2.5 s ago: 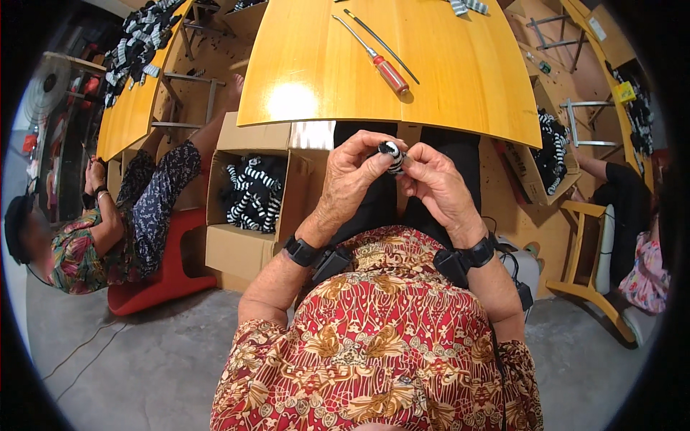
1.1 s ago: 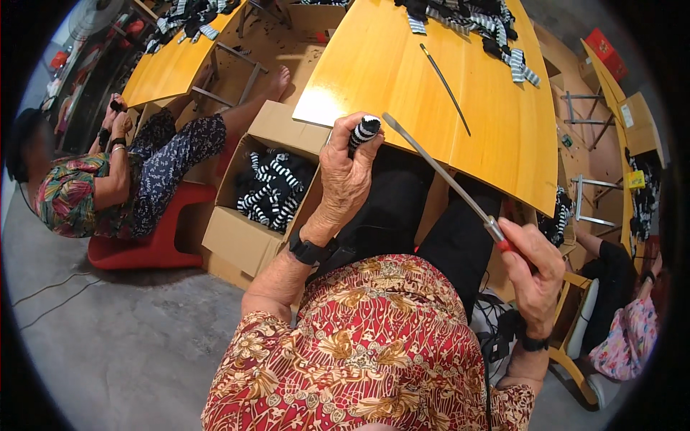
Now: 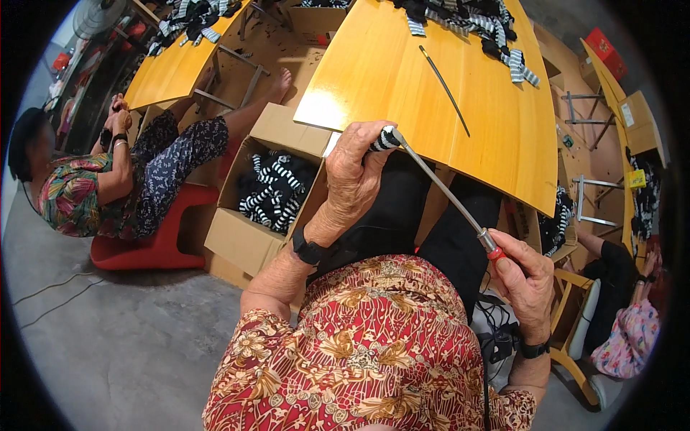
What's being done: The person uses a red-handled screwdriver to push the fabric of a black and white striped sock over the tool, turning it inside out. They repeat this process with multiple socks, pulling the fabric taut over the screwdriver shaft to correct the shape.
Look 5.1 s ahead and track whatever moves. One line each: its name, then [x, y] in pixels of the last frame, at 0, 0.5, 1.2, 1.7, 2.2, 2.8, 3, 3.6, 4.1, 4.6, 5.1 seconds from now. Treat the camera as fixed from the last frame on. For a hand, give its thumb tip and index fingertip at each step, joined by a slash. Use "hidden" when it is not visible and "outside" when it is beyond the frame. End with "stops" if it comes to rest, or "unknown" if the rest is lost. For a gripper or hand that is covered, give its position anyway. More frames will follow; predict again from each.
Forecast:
red-handled screwdriver: [478, 228] [486, 208] [487, 234] [486, 239] [481, 235] [480, 233] [477, 231] [463, 219] [467, 211] [512, 188] [447, 215]
black and white striped sock: [384, 140] [422, 167] [385, 143] [380, 142] [388, 144] [386, 138] [387, 139] [384, 128] [380, 126] [371, 129] [376, 117]
left hand: [392, 142]/[391, 123] [422, 174]/[430, 157] [400, 154]/[403, 130] [396, 151]/[398, 128] [402, 156]/[405, 132] [398, 147]/[401, 134] [402, 148]/[402, 131] [401, 138]/[396, 120] [394, 134]/[400, 126] [360, 104]/[382, 108] [353, 91]/[373, 94]
right hand: [499, 259]/[494, 233] [513, 244]/[493, 217] [516, 259]/[500, 238] [519, 263]/[498, 245] [511, 259]/[492, 242] [508, 259]/[491, 239] [507, 258]/[489, 240] [490, 246]/[471, 227] [493, 239]/[479, 219] [524, 224]/[508, 196] [467, 252]/[469, 222]

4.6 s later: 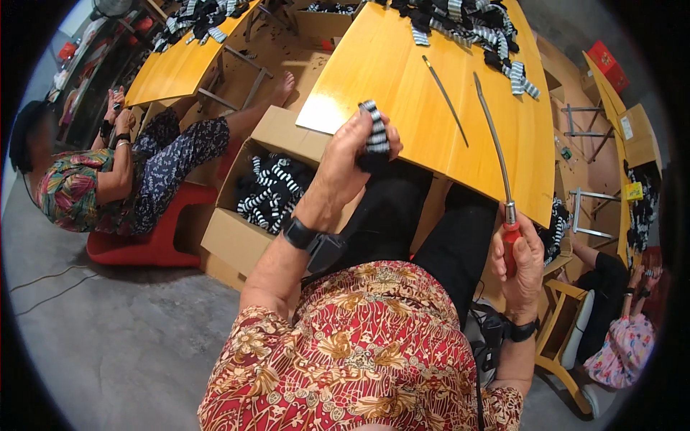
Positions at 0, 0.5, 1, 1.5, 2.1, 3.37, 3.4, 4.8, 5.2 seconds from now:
red-handled screwdriver: [509, 199] [444, 222] [447, 229] [449, 218] [461, 206] [458, 227] [459, 228] [452, 232] [449, 231]
black and white striped sock: [374, 137] [379, 125] [381, 127] [390, 130] [420, 99] [429, 143] [429, 141] [409, 139] [410, 137]
left hand: [365, 112]/[386, 116] [358, 99]/[377, 103] [357, 101]/[374, 105] [373, 104]/[390, 108] [430, 112]/[438, 107] [414, 141]/[430, 128] [414, 140]/[428, 128] [398, 113]/[406, 113] [400, 113]/[413, 114]
right hand: [519, 234]/[505, 206] [463, 259]/[466, 231] [466, 264]/[467, 238] [465, 257]/[466, 233] [470, 246]/[475, 222] [467, 258]/[470, 237] [467, 260]/[470, 239] [462, 266]/[465, 242] [460, 264]/[462, 243]

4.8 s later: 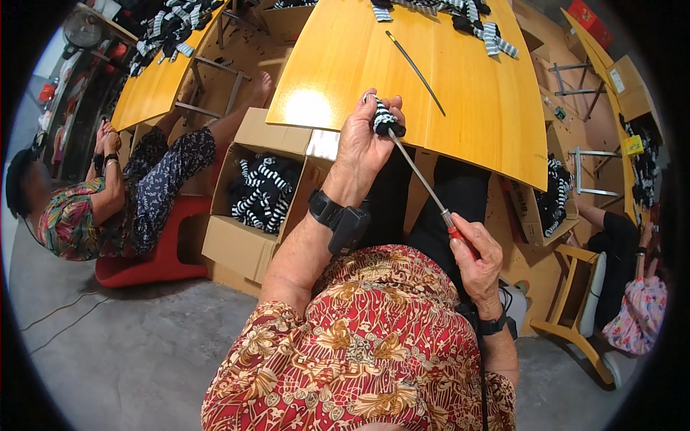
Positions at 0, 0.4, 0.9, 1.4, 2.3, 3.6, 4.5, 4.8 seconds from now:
red-handled screwdriver: [441, 208] [438, 207] [451, 186] [436, 166] [429, 130] [439, 156] [444, 167] [449, 172]
black and white striped sock: [384, 119] [384, 116] [398, 98] [381, 62] [378, 50] [390, 92] [402, 88] [405, 98]
left hand: [367, 93]/[376, 92] [370, 93]/[384, 92] [379, 75]/[382, 70] [378, 60]/[396, 55] [390, 64]/[412, 67] [338, 18]/[379, 10] [366, 54]/[368, 51] [375, 47]/[378, 39]
right hand: [458, 242]/[456, 217] [455, 240]/[454, 218] [465, 224]/[465, 201] [451, 206]/[451, 181] [440, 162]/[446, 144] [447, 184]/[446, 156] [453, 181]/[446, 158] [454, 187]/[451, 162]

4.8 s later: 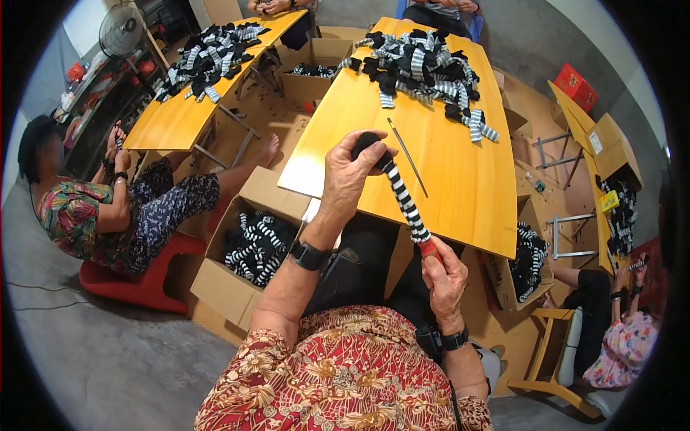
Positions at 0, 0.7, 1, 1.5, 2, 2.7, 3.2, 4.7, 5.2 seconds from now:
red-handled screwdriver: [426, 246] [443, 247] [446, 255] [435, 253] [448, 268] [444, 275] [442, 278] [439, 271] [437, 275]
black and white striped sock: [397, 185] [405, 187] [418, 190] [408, 196] [412, 205] [411, 214] [417, 217] [412, 213] [408, 217]
left hand: [380, 144]/[383, 136] [378, 143]/[399, 142] [409, 177]/[429, 180] [391, 164]/[406, 166] [368, 179]/[378, 133] [382, 188]/[382, 185] [403, 190]/[409, 191] [383, 175]/[390, 166] [382, 168]/[391, 171]
right hand: [429, 257]/[428, 238] [443, 261]/[445, 238] [460, 251]/[435, 238] [447, 255]/[434, 233] [458, 269]/[445, 249] [459, 286]/[445, 265] [455, 283]/[444, 264] [450, 276]/[441, 258] [450, 280]/[438, 263]

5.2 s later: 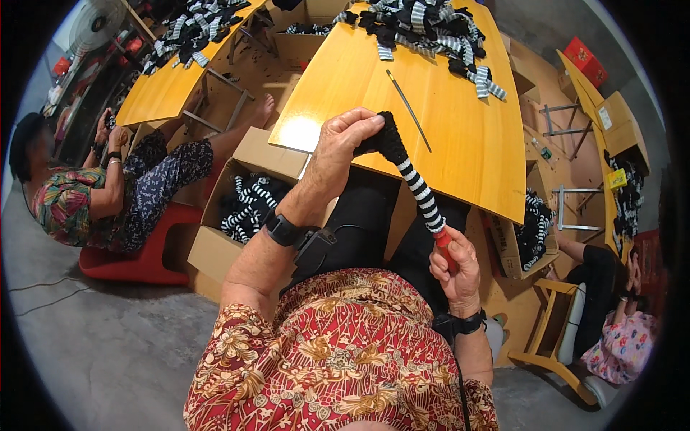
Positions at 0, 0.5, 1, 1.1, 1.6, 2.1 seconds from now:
left hand: [377, 116]/[388, 121] [386, 118]/[396, 120] [400, 148]/[401, 148] [399, 142]/[400, 134] [375, 136]/[382, 125] [381, 135]/[381, 129]
right hand: [455, 244]/[443, 224] [457, 244]/[442, 228] [459, 241]/[444, 225] [460, 242]/[450, 222] [436, 252]/[441, 229] [450, 248]/[452, 224]

